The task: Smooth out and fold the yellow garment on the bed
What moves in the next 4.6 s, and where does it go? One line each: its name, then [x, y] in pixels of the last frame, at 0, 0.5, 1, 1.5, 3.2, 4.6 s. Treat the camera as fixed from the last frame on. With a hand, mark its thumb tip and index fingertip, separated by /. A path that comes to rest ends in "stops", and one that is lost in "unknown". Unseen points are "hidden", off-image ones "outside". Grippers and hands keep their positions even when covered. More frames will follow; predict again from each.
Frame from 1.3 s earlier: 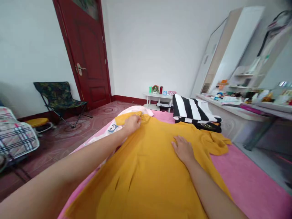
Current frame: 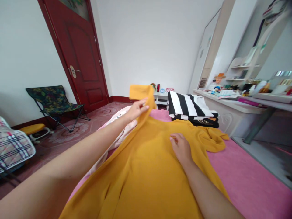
yellow long-sleeved garment: [153, 163] [150, 171] [149, 167] [165, 160] [169, 156] [175, 174]
left hand: [149, 107]/[149, 104] [120, 165]/[121, 150] [101, 166]/[99, 168] [136, 179]/[131, 182] [158, 143]/[157, 134] [160, 145]/[159, 137]
right hand: [171, 138]/[169, 137] [159, 139]/[155, 136] [159, 128]/[162, 129] [174, 116]/[174, 118] [160, 124]/[162, 122] [213, 148]/[218, 143]

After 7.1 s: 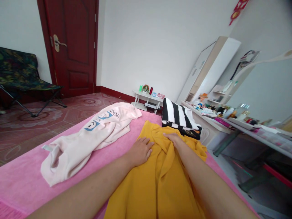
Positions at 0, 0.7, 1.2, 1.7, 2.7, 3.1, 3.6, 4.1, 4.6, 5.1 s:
yellow long-sleeved garment: [162, 169] [162, 175] [159, 180] [161, 179] [162, 169] [162, 169] [161, 170] [160, 170] [160, 169] [158, 164]
left hand: [152, 150]/[155, 143] [152, 151]/[156, 145] [152, 151]/[156, 145] [152, 151]/[156, 145] [149, 134]/[147, 128] [143, 126]/[140, 125] [129, 120]/[126, 119] unknown

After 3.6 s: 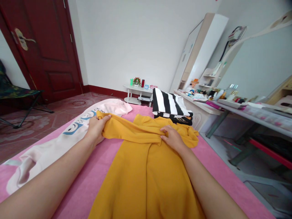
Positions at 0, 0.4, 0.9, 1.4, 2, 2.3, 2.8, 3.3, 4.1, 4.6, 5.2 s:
yellow long-sleeved garment: [152, 161] [152, 162] [151, 160] [150, 156] [150, 159] [150, 159] [151, 159] [147, 160] [146, 164] [146, 166] [149, 163]
right hand: [162, 135]/[161, 132] [164, 133]/[164, 129] [166, 126]/[165, 127] [162, 126]/[161, 122] [160, 129]/[160, 129] [163, 126]/[163, 127] [152, 130]/[148, 124] [142, 133]/[142, 125] [141, 136]/[141, 129] [146, 130]/[146, 125] [161, 130]/[163, 124]

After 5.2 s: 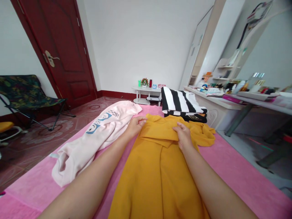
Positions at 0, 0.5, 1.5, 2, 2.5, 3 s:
yellow long-sleeved garment: [162, 161] [162, 161] [164, 165] [165, 163] [166, 162] [164, 176]
left hand: [146, 122]/[148, 120] [160, 141]/[163, 135] [163, 142]/[162, 132] unknown
right hand: [172, 128]/[174, 123] [188, 127]/[189, 124] [166, 135]/[163, 132] unknown

